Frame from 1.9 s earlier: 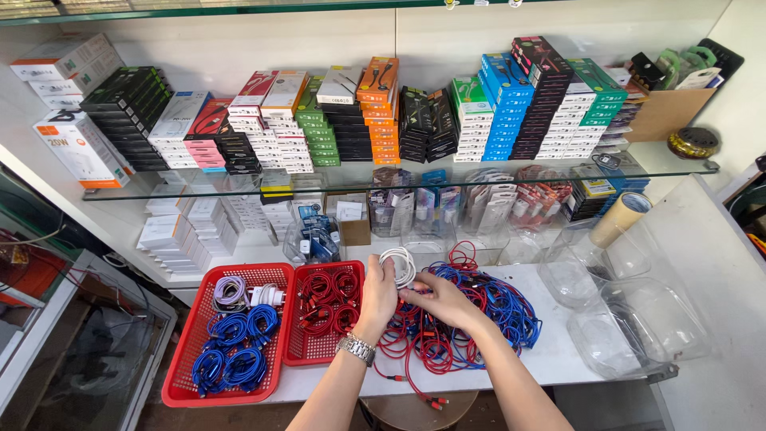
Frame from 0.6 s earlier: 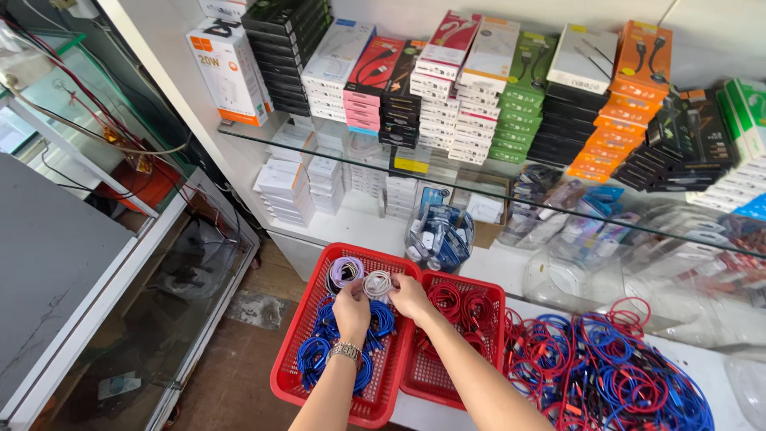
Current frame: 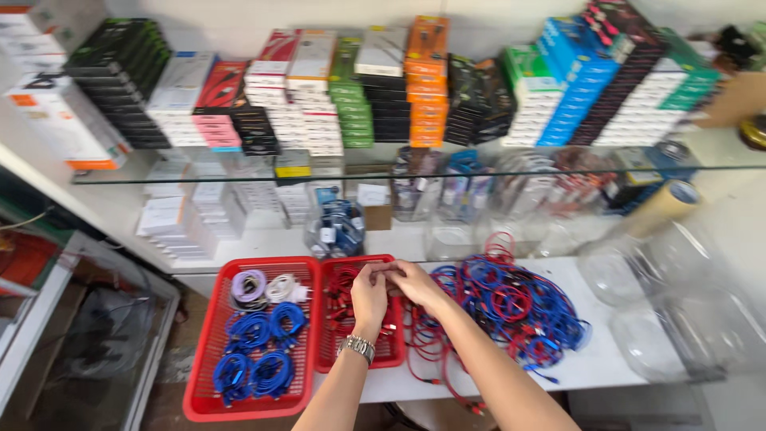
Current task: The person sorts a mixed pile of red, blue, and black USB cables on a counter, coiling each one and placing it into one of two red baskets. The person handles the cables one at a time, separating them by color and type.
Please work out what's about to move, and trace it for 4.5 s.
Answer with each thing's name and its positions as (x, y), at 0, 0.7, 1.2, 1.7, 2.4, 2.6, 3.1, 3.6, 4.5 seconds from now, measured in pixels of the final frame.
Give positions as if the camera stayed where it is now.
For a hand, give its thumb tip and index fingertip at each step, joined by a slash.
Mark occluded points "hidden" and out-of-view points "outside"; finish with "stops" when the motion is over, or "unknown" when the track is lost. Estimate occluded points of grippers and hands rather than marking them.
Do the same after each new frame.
red USB cable: (499, 248) (499, 248) (499, 248) (487, 254) (526, 257) (512, 275) (539, 270) (506, 268) (501, 239)
left hand: (380, 273)/(386, 267) (471, 281)/(478, 282) (463, 274)/(468, 274) (518, 339)/(530, 321) (495, 296)/(491, 290) (487, 286)/(494, 273) (424, 328)/(439, 312) (498, 274)/(489, 259) (393, 256)/(393, 266)
right hand: (386, 271)/(378, 272) (491, 313)/(484, 298) (509, 347)/(496, 343) (514, 259)/(500, 255) (588, 253)/(582, 215) (566, 275)/(548, 259) (606, 262)/(594, 249) (559, 302)/(544, 276) (621, 197)/(615, 201)

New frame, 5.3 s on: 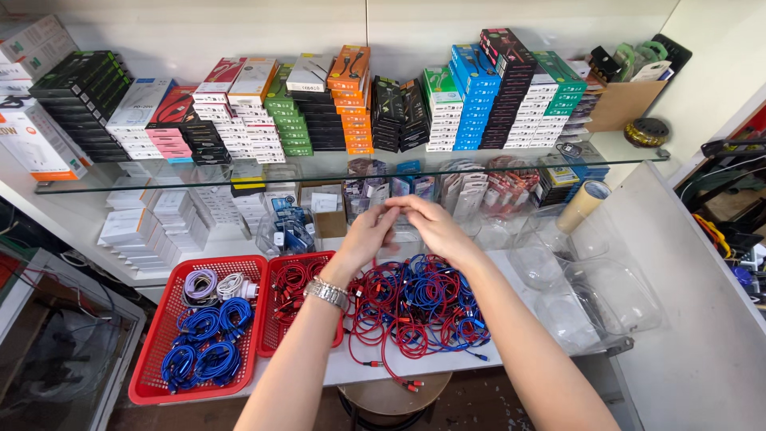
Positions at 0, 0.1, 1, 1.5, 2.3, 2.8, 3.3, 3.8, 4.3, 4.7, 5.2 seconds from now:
red USB cable: (395, 215) (398, 222) (344, 248) (353, 256) (411, 286) (388, 266) (394, 221) (390, 239) (381, 233) (413, 238) (406, 237)
left hand: (396, 210)/(402, 214) (391, 216)/(403, 226) (332, 230)/(346, 237) (260, 243)/(277, 250) (311, 233)/(326, 256) (383, 254)/(375, 276) (370, 239)/(384, 254) (375, 236)/(380, 249) (390, 213)/(397, 218) (408, 237)/(417, 261) (393, 245)/(393, 268)
right hand: (405, 214)/(389, 204) (409, 220)/(402, 200) (372, 265)/(378, 276) (432, 258)/(421, 251) (498, 305)/(496, 311) (415, 254)/(404, 245) (430, 217)/(426, 224) (407, 240)/(400, 242) (386, 273)/(376, 289) (430, 218)/(427, 225) (432, 230)/(422, 239)

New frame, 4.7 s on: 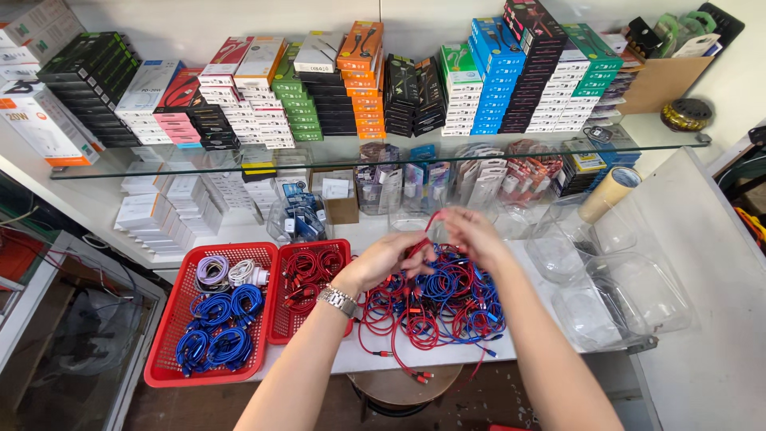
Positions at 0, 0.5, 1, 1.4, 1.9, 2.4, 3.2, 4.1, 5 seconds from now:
red USB cable: (425, 233) (417, 232) (379, 236) (392, 211) (415, 254) (391, 274) (393, 280) (305, 287) (310, 287)
left hand: (420, 233)/(429, 257) (405, 241)/(404, 263) (399, 234)/(388, 248) (400, 208)/(409, 212) (407, 237)/(409, 259) (392, 255)/(394, 270) (392, 277)/(392, 274) (312, 284)/(316, 281) (308, 286)/(310, 277)
right hand: (443, 213)/(440, 220) (445, 226)/(434, 235) (432, 265)/(423, 274) (416, 270)/(406, 278) (434, 246)/(424, 246) (409, 267)/(410, 261) (409, 275)/(412, 269) (335, 282)/(329, 278) (316, 279)/(320, 271)

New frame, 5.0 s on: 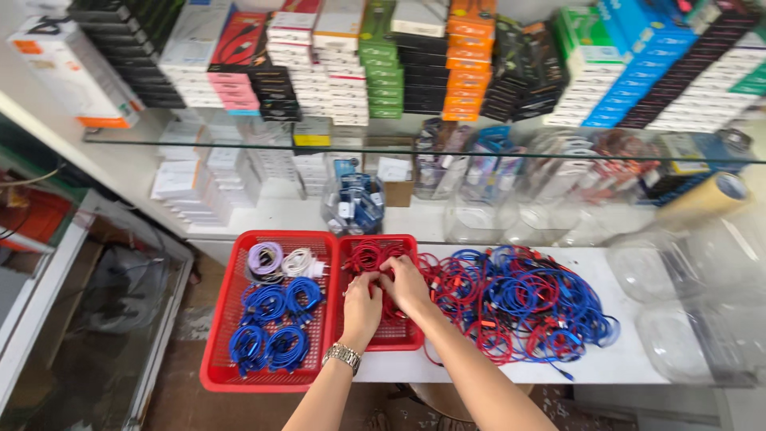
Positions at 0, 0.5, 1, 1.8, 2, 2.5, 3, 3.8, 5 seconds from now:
red USB cable: (385, 293) (406, 310) (406, 310) (406, 310) (406, 310) hidden hidden hidden hidden
blue USB cable: hidden (516, 287) (585, 235) (569, 222) (571, 255) (571, 269) (604, 246) (628, 292) (589, 284)
left hand: (376, 286)/(377, 275) (480, 280)/(481, 274) (551, 273)/(508, 221) (538, 231)/(542, 230) (572, 255)/(566, 241) (587, 297)/(576, 287) (573, 277)/(572, 269) (605, 283)/(600, 271) (553, 271)/(552, 265)
right hand: (382, 277)/(386, 268) (509, 312)/(513, 301) (595, 208)/(581, 205) (677, 230)/(683, 209) (603, 255)/(588, 245) (561, 244)/(552, 239) (641, 226)/(618, 243) (656, 316)/(644, 276) (648, 311)/(645, 277)

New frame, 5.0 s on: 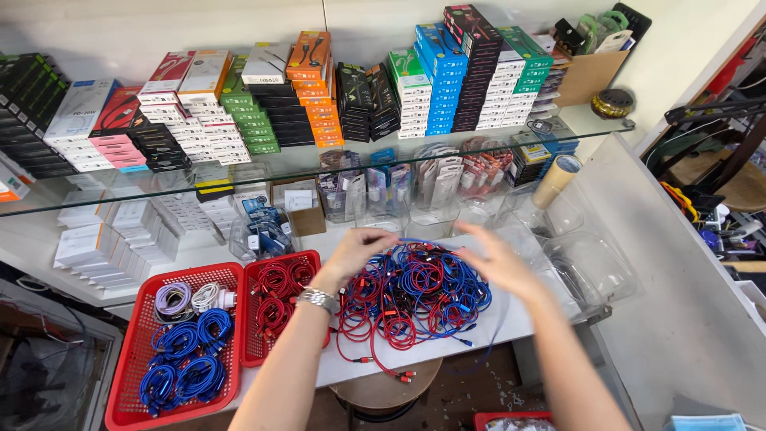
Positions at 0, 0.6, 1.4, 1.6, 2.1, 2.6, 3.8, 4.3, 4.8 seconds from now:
blue USB cable: (421, 244) (390, 233) (346, 263) (383, 240) (344, 241) (368, 229) (376, 258) (367, 274) (342, 251)
left hand: (394, 240)/(398, 238) (374, 251)/(383, 266) (345, 245)/(348, 259) (365, 263)/(379, 291) (354, 232)/(364, 242) (366, 217)/(380, 217) (375, 247)/(380, 266) (357, 268)/(348, 291) (356, 242)/(359, 239)
right hand: (459, 252)/(457, 229) (427, 211)/(420, 217) (384, 297)/(374, 301) (426, 193)/(417, 198) (366, 290)/(362, 303) (381, 280)/(371, 291) (418, 244)/(413, 248) (388, 274)/(382, 273) (371, 289)/(366, 289)

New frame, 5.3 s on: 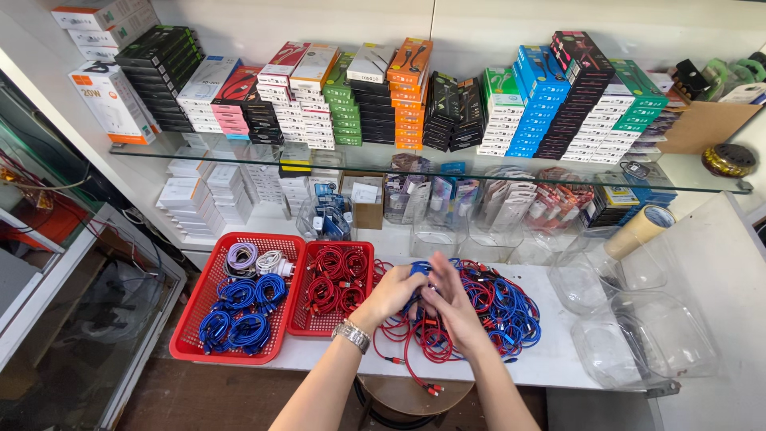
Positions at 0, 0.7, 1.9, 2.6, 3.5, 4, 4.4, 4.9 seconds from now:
blue USB cable: (419, 275) (407, 272) (274, 287) stops
blue USB cable: hidden hidden hidden hidden (524, 258) (512, 254) (432, 254) (446, 255)
left hand: (424, 276)/(430, 289) (402, 272)/(402, 256) (269, 297)/(266, 290) (387, 264)/(388, 259) (497, 273)/(500, 257) (468, 262)/(470, 263) (377, 220)/(378, 211) (372, 221)/(384, 221)
right hand: (425, 291)/(433, 260) (411, 269)/(412, 269) (283, 280)/(284, 270) (412, 271)/(414, 267) (526, 244)/(523, 250) (561, 200)/(554, 205) (496, 259)/(485, 266) (527, 261)/(515, 263)

